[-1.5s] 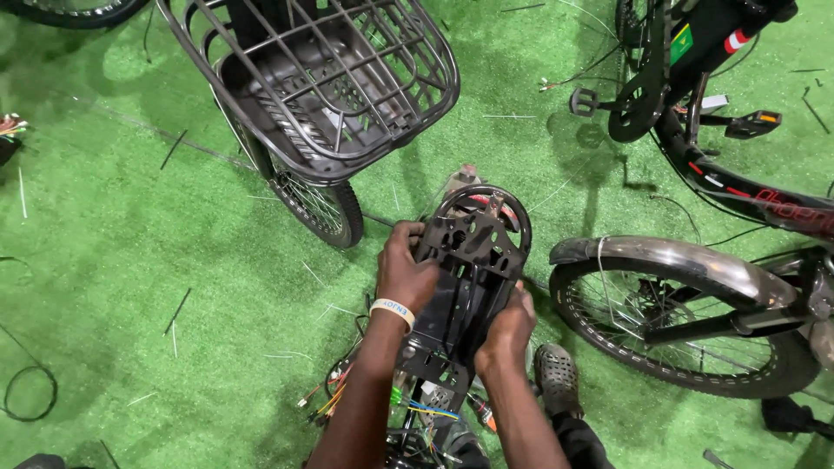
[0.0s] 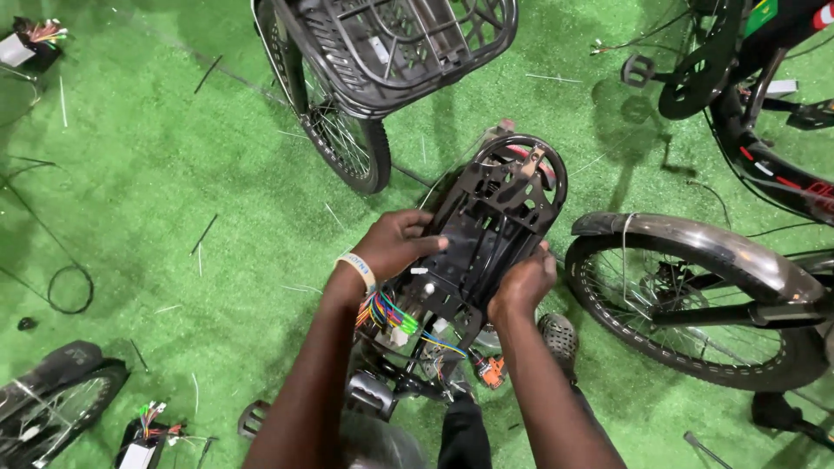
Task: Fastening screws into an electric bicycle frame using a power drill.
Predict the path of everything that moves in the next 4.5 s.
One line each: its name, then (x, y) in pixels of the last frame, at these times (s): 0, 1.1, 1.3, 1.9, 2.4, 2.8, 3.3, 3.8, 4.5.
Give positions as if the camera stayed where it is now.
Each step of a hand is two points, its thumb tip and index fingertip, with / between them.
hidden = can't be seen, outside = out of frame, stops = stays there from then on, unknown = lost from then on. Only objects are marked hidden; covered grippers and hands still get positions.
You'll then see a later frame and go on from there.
left hand: (438, 242)/(435, 222) (463, 210)/(449, 181) (473, 205)/(450, 177) (469, 191)/(453, 177) stops
right hand: (542, 255)/(530, 261) (567, 259)/(574, 242) (552, 202)/(559, 201) (529, 159)/(528, 146) (505, 172)/(502, 169) (509, 169)/(506, 164) (498, 172)/(496, 168) (497, 189)/(486, 180) (500, 176)/(488, 174)

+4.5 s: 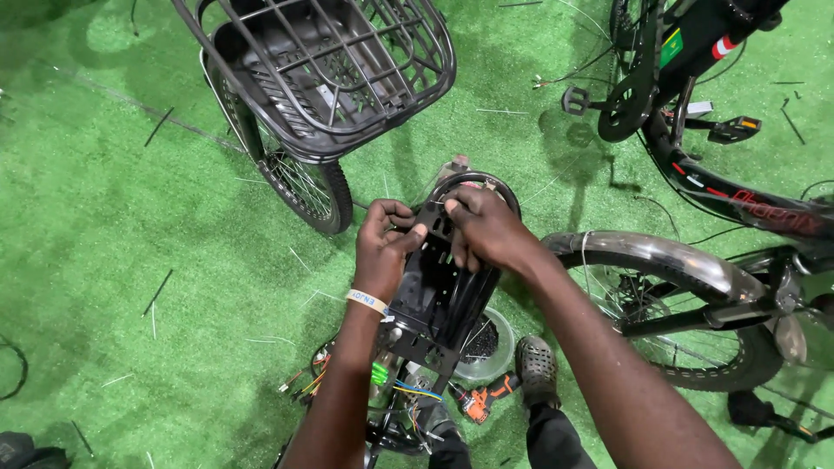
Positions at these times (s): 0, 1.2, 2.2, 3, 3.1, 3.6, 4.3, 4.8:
orange and black cordless drill: (476, 403) (488, 402) (523, 419) (656, 419) (620, 373) (551, 279) (577, 274) (569, 292)
left hand: (421, 226)/(405, 215) (484, 349)/(485, 342) (483, 334)/(485, 334) (459, 296)/(460, 286) (405, 236)/(404, 226) (421, 191)/(426, 183) (417, 194)/(434, 193) (430, 193)/(432, 182)
right hand: (450, 212)/(438, 210) (503, 410)/(495, 388) (535, 430)/(528, 417) (603, 440)/(580, 416) (569, 396)/(550, 379) (511, 310)/(502, 310) (523, 299)/(516, 297) (516, 312)/(527, 299)

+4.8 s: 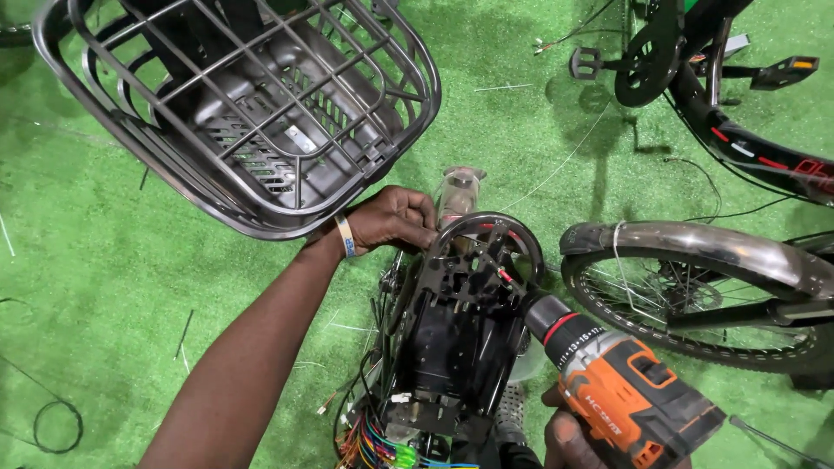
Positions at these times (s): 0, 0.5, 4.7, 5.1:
orange and black cordless drill: (631, 395) (609, 370) (587, 418) outside
left hand: (438, 242)/(439, 226) (437, 246)/(455, 225) (417, 289)/(408, 270) (437, 406)/(470, 404)
right hand: (562, 405)/(572, 378) (542, 393)/(535, 374) (614, 411)/(546, 411) (532, 464)/(514, 442)

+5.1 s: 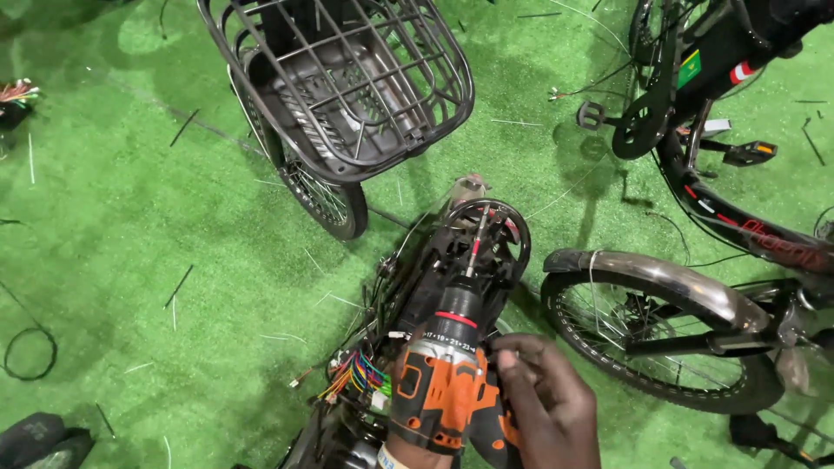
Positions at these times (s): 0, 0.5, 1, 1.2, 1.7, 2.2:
orange and black cordless drill: (439, 388) (505, 431) (437, 402) (423, 400) (387, 322) (415, 341)
left hand: (433, 330)/(459, 332) (485, 369)/(494, 362) (471, 391)/(463, 366) (474, 394)/(447, 364) (423, 338)/(408, 318) (456, 347)/(430, 333)
right hand: (505, 361)/(492, 352) (560, 406)/(538, 392) (496, 381)/(495, 368) (477, 372)/(478, 366) (474, 187)/(469, 182) (457, 199)/(450, 207)

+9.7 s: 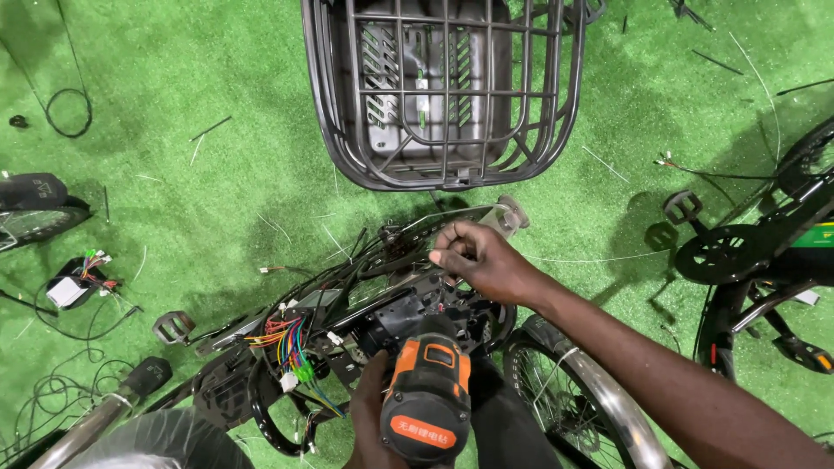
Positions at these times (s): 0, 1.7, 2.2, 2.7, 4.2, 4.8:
orange and black cordless drill: (427, 390) hidden hidden (420, 382) (406, 415) (394, 393)
right hand: (436, 257)/(439, 256) (440, 257)/(446, 251) (442, 254)/(447, 253) (447, 248)/(452, 249) (449, 234)/(454, 247) (445, 234)/(451, 245)

